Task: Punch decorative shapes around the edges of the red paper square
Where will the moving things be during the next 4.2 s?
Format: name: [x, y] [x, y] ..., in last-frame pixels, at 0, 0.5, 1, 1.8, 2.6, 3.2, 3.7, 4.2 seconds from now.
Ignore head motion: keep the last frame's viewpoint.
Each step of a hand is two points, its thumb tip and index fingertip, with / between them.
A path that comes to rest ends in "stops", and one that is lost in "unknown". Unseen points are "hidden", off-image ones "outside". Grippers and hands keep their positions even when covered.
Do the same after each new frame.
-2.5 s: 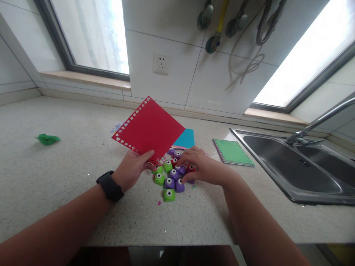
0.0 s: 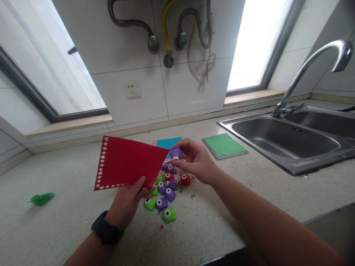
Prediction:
red paper square: [131, 163] [133, 162] [136, 160] [140, 161] [139, 162] [138, 162] [139, 161] [135, 155]
purple craft punch: [176, 153] [172, 157] [168, 164] [156, 179] [155, 181] [155, 181] [155, 182] [167, 165]
left hand: [147, 176]/[147, 174] [148, 178]/[149, 178] [149, 178]/[151, 182] [151, 178]/[152, 182] [150, 178]/[152, 185] [150, 179]/[150, 188] [150, 179]/[150, 190] [144, 177]/[148, 178]
right hand: [172, 165]/[176, 150] [167, 167]/[170, 154] [162, 172]/[165, 164] [151, 180]/[159, 182] [151, 182]/[158, 186] [150, 184]/[157, 184] [149, 186]/[154, 182] [164, 163]/[167, 165]

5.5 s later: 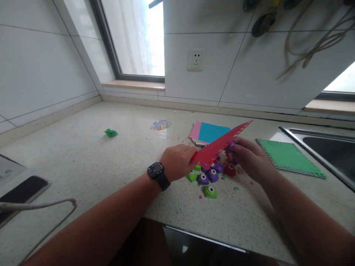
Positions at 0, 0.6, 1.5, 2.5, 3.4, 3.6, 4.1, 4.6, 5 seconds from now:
red paper square: [217, 146] [189, 128] [192, 131] [192, 130] [190, 141] [189, 141] [189, 130] stops
purple craft punch: [231, 149] [222, 163] [221, 187] stops
left hand: [196, 158]/[193, 158] [191, 144]/[193, 144] [192, 142]/[192, 147] [193, 143]/[191, 148] [188, 144]/[190, 151] [193, 149]/[190, 153] [194, 148]/[194, 147] [191, 147]/[194, 151] [193, 147]/[194, 155]
right hand: [230, 146]/[226, 144] [223, 164]/[218, 158] [224, 192]/[218, 186] [220, 180]/[223, 182] [223, 150]/[220, 145] [222, 151]/[216, 145] [226, 151]/[221, 148] [218, 159]/[211, 155] [203, 165]/[205, 162]

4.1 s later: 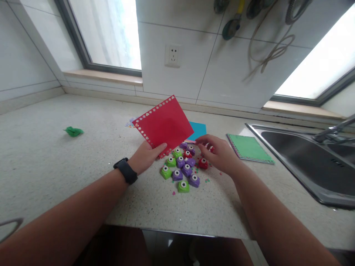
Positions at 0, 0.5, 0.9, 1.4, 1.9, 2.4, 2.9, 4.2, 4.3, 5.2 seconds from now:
red paper square: [164, 126] [161, 124] [162, 123] [178, 133] [160, 119] [160, 123] [161, 124] [164, 126] [164, 127] [168, 127]
purple craft punch: [181, 162] [181, 162] [181, 162] [182, 161] [204, 132] [214, 131] [213, 134] [204, 139] [203, 140] [194, 146]
left hand: [169, 144]/[170, 143] [166, 143]/[169, 147] [168, 143]/[169, 151] [169, 142]/[171, 140] [167, 139]/[163, 143] [171, 142]/[166, 145] [172, 143]/[167, 143] [174, 146]/[168, 148] [173, 146]/[168, 148] [175, 147]/[170, 151]
right hand: [199, 146]/[195, 143] [191, 154]/[186, 150] [178, 161]/[181, 158] [180, 162]/[183, 159] [209, 130]/[207, 130] [209, 139]/[214, 126] [208, 141]/[214, 132] [199, 144]/[203, 136] [198, 144]/[201, 137] [193, 143]/[193, 146]

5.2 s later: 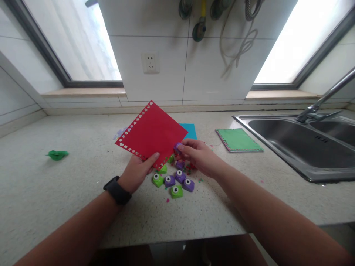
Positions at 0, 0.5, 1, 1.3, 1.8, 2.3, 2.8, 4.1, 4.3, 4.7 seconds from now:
purple craft punch: [179, 149] [180, 146] [173, 155] [171, 157] stops
left hand: [161, 153]/[157, 158] [162, 154]/[157, 158] [161, 154]/[160, 157] [162, 155]/[159, 157] [161, 155]/[161, 150] [161, 156]/[160, 152] [162, 155]/[158, 158] [161, 155]/[160, 157] [161, 155]/[162, 152] [162, 155]/[163, 150]
right hand: [177, 146]/[178, 149] [178, 144]/[180, 145] [169, 153]/[171, 156] [167, 156]/[169, 158] [167, 157]/[169, 159] stops

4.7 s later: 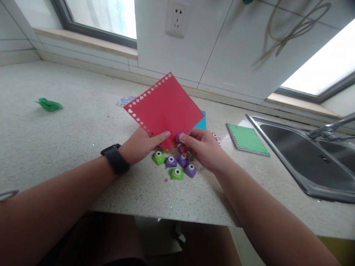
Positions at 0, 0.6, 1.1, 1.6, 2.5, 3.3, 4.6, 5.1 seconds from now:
purple craft punch: [180, 138] [180, 138] [180, 138] [180, 138] [180, 138] [181, 138] [180, 139] [187, 133]
left hand: [172, 132]/[173, 128] [173, 132]/[172, 131] [172, 133]/[171, 131] [172, 132]/[171, 131] [172, 133]/[167, 136] [172, 133]/[169, 135] [171, 133]/[173, 125] [171, 132]/[169, 131]
right hand: [178, 136]/[178, 140] [177, 136]/[178, 141] [177, 136]/[178, 140] [177, 136]/[178, 140] [177, 136]/[178, 140] [178, 135]/[179, 140] [176, 137]/[178, 141] [184, 131]/[186, 136]

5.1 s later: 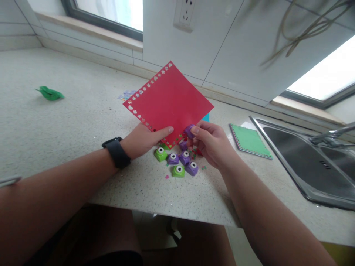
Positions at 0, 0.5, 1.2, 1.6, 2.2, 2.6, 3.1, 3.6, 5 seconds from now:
red paper square: [169, 104] [165, 103] [169, 105] [170, 111] [173, 113] [174, 107] [168, 100] [164, 100] [156, 107]
purple craft punch: [191, 131] [197, 139] [184, 145] [184, 145] [184, 145] [184, 145] [184, 145] [184, 145] hidden
red craft punch: hidden [203, 149] [203, 149] [203, 149] [203, 149] [203, 149] [204, 148] [230, 114] [234, 130]
left hand: [175, 128]/[173, 127] [170, 122]/[172, 119] [167, 124]/[170, 117] [167, 128]/[167, 127] [168, 125]/[170, 123] [169, 121]/[168, 128] [168, 118]/[165, 130] [170, 123]/[165, 132] [167, 122]/[161, 136]
right hand: [189, 127]/[191, 133] [196, 135]/[197, 143] [192, 151]/[195, 156] [203, 127]/[197, 129] [201, 121]/[200, 125] [207, 117]/[203, 119] [203, 152]/[201, 148] [233, 112]/[236, 109] [220, 144]/[243, 121]

